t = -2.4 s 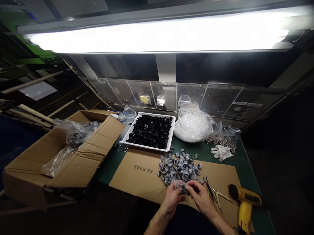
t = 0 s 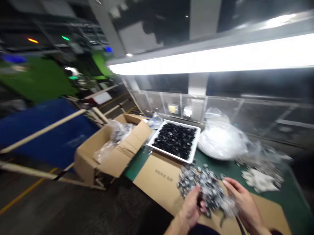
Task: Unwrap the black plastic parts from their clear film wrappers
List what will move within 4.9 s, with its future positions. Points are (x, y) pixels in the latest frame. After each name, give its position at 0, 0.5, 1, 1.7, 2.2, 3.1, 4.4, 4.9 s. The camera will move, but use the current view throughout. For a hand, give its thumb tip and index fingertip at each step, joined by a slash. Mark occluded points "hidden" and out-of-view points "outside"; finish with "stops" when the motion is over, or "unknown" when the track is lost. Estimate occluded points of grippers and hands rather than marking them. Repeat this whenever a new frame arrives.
handful of black plastic parts: (200, 199) (208, 196) (208, 197) (204, 200) (203, 202) hidden (202, 217) (201, 204)
bunch of clear film wrappers: (229, 206) (230, 216) (226, 216) hidden hidden hidden hidden (222, 215)
film-wrapped black part: hidden (222, 201) (219, 194) (210, 199) (208, 199) hidden hidden hidden
film-wrapped black part: hidden hidden hidden hidden hidden (227, 175) (216, 205) (212, 197)
left hand: (199, 186)/(205, 195) (208, 183)/(213, 189) (209, 186)/(210, 185) (203, 184)/(209, 190) (205, 190)/(209, 197) unknown
right hand: (226, 183)/(223, 180) (223, 192)/(223, 197) (224, 197)/(223, 184) (216, 203)/(213, 196) (214, 206)/(215, 210) (228, 177)/(227, 174) unknown

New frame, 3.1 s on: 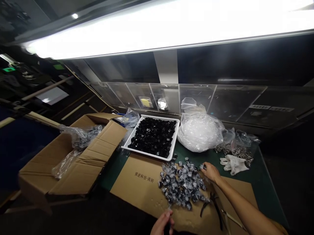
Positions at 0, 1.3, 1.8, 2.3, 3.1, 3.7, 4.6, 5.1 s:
handful of black plastic parts: hidden (172, 234) (172, 218) (172, 221) (172, 226) (175, 222) (176, 215) (179, 218)
bunch of clear film wrappers: hidden hidden (190, 234) outside (203, 216) outside outside outside
film-wrapped black part: (203, 167) (187, 215) (182, 209) (184, 220) hidden hidden hidden hidden
film-wrapped black part: hidden hidden hidden hidden (196, 195) (185, 211) (180, 203) (182, 205)

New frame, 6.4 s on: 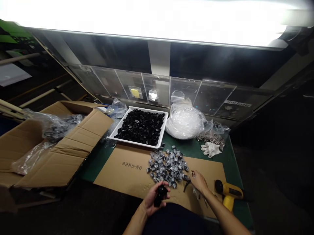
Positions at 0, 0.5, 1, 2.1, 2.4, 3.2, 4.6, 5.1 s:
handful of black plastic parts: (160, 195) (170, 181) hidden (171, 181) (169, 182) (168, 185) (165, 181) (167, 190)
bunch of clear film wrappers: (197, 193) (186, 184) (191, 183) (183, 196) (182, 198) (184, 196) (182, 201) (194, 194)
film-wrapped black part: hidden hidden (188, 171) (174, 174) (171, 177) (176, 178) (167, 180) hidden
left hand: (163, 181)/(167, 185) (171, 169)/(175, 175) (178, 138)/(180, 143) (171, 172)/(173, 171) (169, 173)/(173, 173) (172, 178)/(172, 177) (168, 174)/(169, 177) (172, 185)/(172, 182)
right hand: (191, 176)/(191, 172) (187, 170)/(187, 166) (191, 171)/(189, 172) (180, 176)/(177, 177) (176, 178)/(173, 178) (181, 175)/(181, 178) (180, 185)/(179, 185) (191, 176)/(189, 179)

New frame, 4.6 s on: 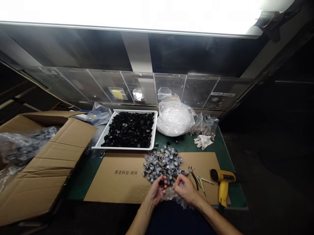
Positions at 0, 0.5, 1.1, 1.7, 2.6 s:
handful of black plastic parts: (162, 183) (165, 192) (167, 184) (167, 188) (164, 189)
bunch of clear film wrappers: (181, 200) (193, 189) (181, 196) (184, 198) (179, 203)
film-wrapped black part: hidden (184, 173) (172, 182) (170, 184) (167, 183)
left hand: (164, 176)/(165, 178) (169, 186)/(170, 182) (170, 172)/(171, 173) (168, 174)/(174, 179) (166, 173)/(170, 177)
right hand: (177, 185)/(177, 184) (187, 172)/(186, 175) (176, 185)/(177, 191) (174, 180)/(170, 181) (171, 188)/(171, 191)

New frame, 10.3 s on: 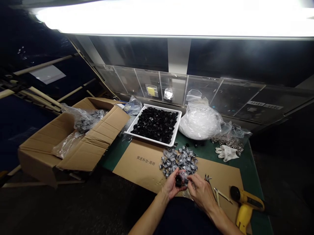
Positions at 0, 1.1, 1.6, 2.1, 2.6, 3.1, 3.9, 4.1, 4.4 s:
handful of black plastic parts: (179, 181) (175, 183) (172, 189) (180, 187) (171, 193) (179, 182) (179, 184) (177, 187) (178, 187)
bunch of clear film wrappers: (189, 195) (203, 200) (203, 202) (208, 206) (201, 182) (196, 163) (198, 188) (201, 186) (202, 188)
film-wrapped black part: hidden hidden hidden hidden (194, 153) (192, 160) (189, 175) (189, 177) (187, 177)
left hand: (178, 168)/(184, 171) (178, 175)/(180, 176) (177, 181)/(177, 180) (185, 179)/(185, 179) (174, 181)/(177, 186) (182, 169)/(182, 170) (185, 175)/(184, 174) (183, 177)/(183, 177) (182, 175)/(182, 181)
right hand: (192, 181)/(187, 179) (195, 181)/(193, 180) (196, 183)/(194, 184) (203, 202)/(202, 207) (196, 157)/(194, 151) (192, 161)/(193, 161) (192, 173)/(191, 176) (195, 171)/(195, 174) (198, 170)/(195, 168)

